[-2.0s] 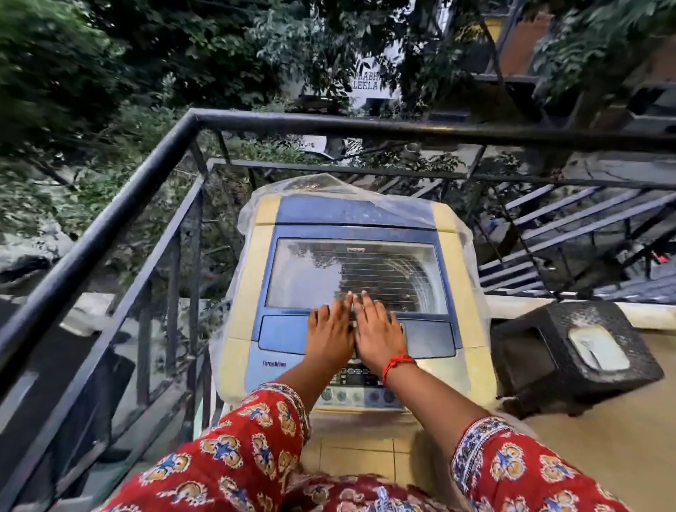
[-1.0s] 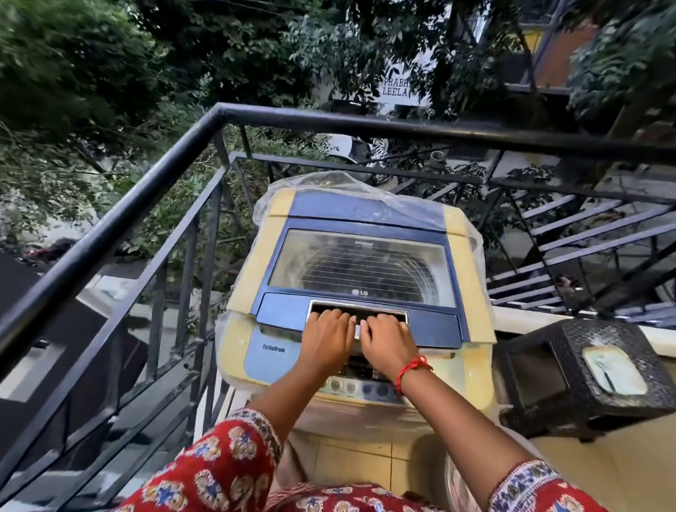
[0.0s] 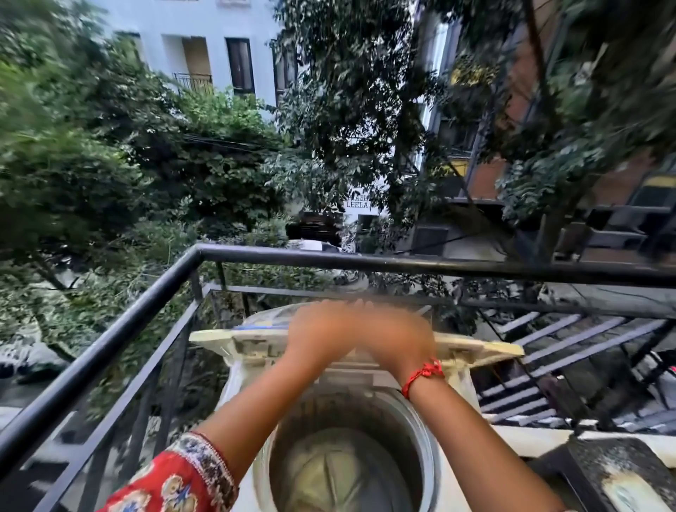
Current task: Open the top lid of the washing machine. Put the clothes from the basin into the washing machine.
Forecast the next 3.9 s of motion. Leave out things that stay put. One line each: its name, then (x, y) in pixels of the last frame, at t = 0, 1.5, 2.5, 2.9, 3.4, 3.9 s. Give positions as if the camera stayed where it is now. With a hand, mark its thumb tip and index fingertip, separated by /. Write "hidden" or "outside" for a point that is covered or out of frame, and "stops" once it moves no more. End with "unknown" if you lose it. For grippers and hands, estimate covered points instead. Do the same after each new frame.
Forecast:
washing machine lid with window: (357, 343) (353, 295) (342, 303) stops
left hand: (363, 300)/(340, 324) (360, 227)/(341, 246) (378, 244)/(376, 233) (475, 302)/(474, 283) outside outside
right hand: (367, 304)/(379, 327) (366, 221)/(373, 246) (382, 249)/(385, 229) (482, 312)/(500, 276) outside outside

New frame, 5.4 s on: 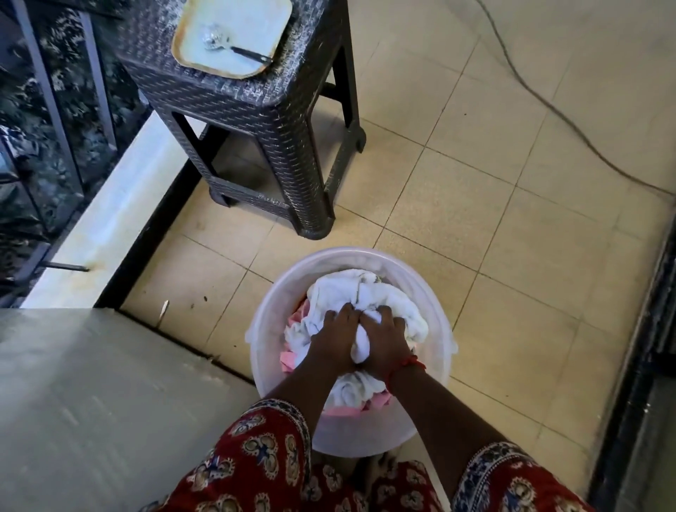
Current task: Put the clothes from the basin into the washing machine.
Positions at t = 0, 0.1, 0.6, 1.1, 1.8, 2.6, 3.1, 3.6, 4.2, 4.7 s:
white clothes bundle: (357, 322) (356, 323) (359, 347) hidden hidden outside outside stops
left hand: (364, 350)/(359, 304) (361, 355)/(360, 314) (377, 432)/(355, 327) unknown
right hand: (352, 358)/(356, 324) (351, 357)/(356, 326) (351, 440)/(355, 303) unknown

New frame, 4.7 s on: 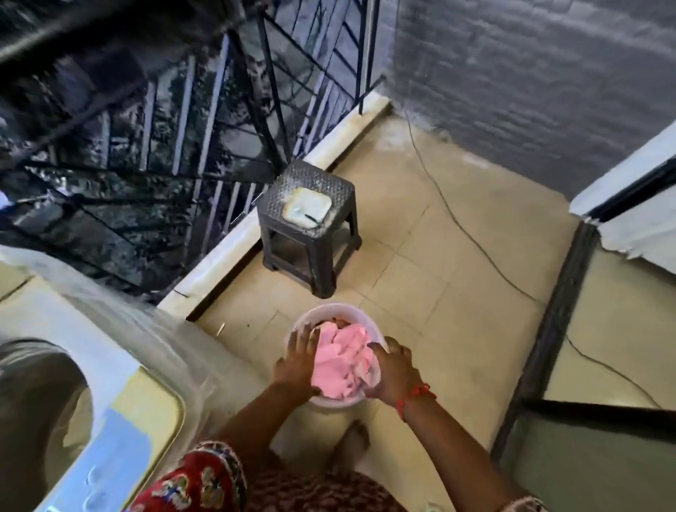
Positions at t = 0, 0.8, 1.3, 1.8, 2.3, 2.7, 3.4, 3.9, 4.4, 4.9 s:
pink cloth with eyelets: (340, 361) (340, 361) (335, 355) (336, 350) (345, 321) (343, 289) hidden hidden outside (41, 455)
left hand: (329, 387)/(313, 324) (336, 377)/(331, 329) (336, 371)/(330, 344) (335, 350)/(333, 354) (348, 319)/(348, 317) (341, 292)/(343, 282) unknown
right hand: (361, 390)/(369, 342) (331, 374)/(340, 328) (325, 374)/(334, 343) (335, 350)/(334, 346) (345, 327)/(341, 317) (356, 300)/(346, 285) unknown

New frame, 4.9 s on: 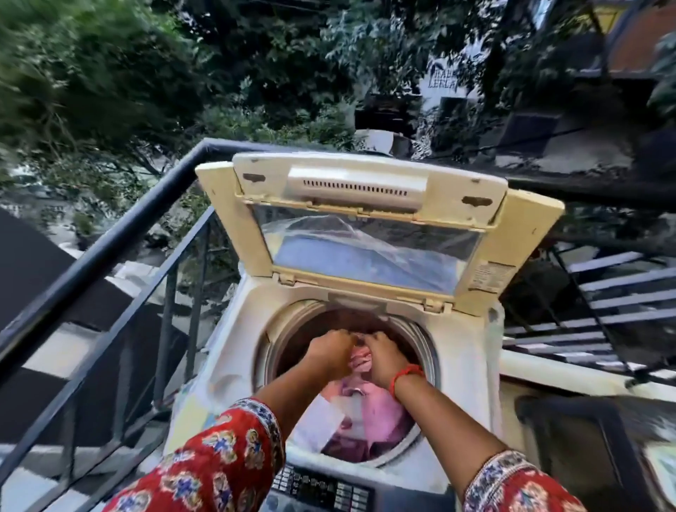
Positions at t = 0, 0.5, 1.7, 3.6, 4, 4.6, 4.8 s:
left hand: (363, 365)/(359, 349) (377, 379)/(387, 344) outside unknown
right hand: (360, 376)/(357, 345) (375, 369)/(389, 341) outside unknown

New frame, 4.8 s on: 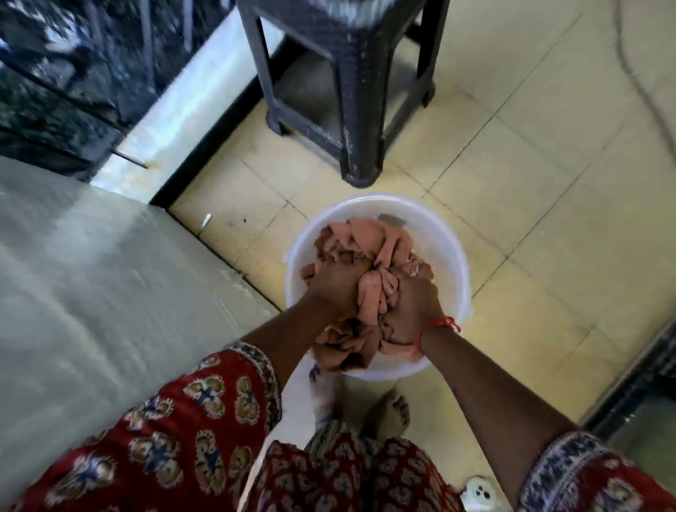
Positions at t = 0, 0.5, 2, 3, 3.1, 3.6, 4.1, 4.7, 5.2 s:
orange-brown cloth: (370, 290) (440, 357) hidden outside outside outside outside outside outside

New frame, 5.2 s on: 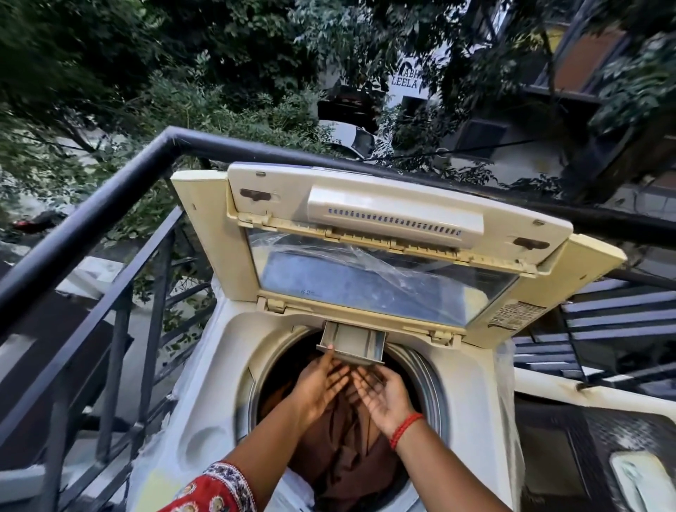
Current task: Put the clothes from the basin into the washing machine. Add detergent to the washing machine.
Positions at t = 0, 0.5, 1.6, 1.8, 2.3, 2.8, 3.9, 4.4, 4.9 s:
gray detergent drawer: (352, 344) (356, 369) stops
square detergent plate: (642, 481) (642, 481) (642, 481) (642, 481) (647, 486) (639, 491) (420, 464) (325, 429) (295, 390)
metal spoon: (639, 495) (639, 495) (639, 495) (639, 495) (639, 492) (641, 502) (444, 413) (337, 440) (346, 404)
left hand: (333, 347)/(340, 354) (359, 378)/(363, 387) (664, 488)/(648, 491) (637, 478)/(620, 475) (624, 463)/(609, 455) (605, 473)/(601, 465) (374, 459)/(390, 441) (276, 435)/(287, 417) (251, 410)/(261, 400)
right hand: (373, 368)/(365, 367) (414, 399)/(407, 396) outside outside outside outside (486, 467)/(472, 446) (388, 481)/(368, 457) (361, 455)/(355, 436)

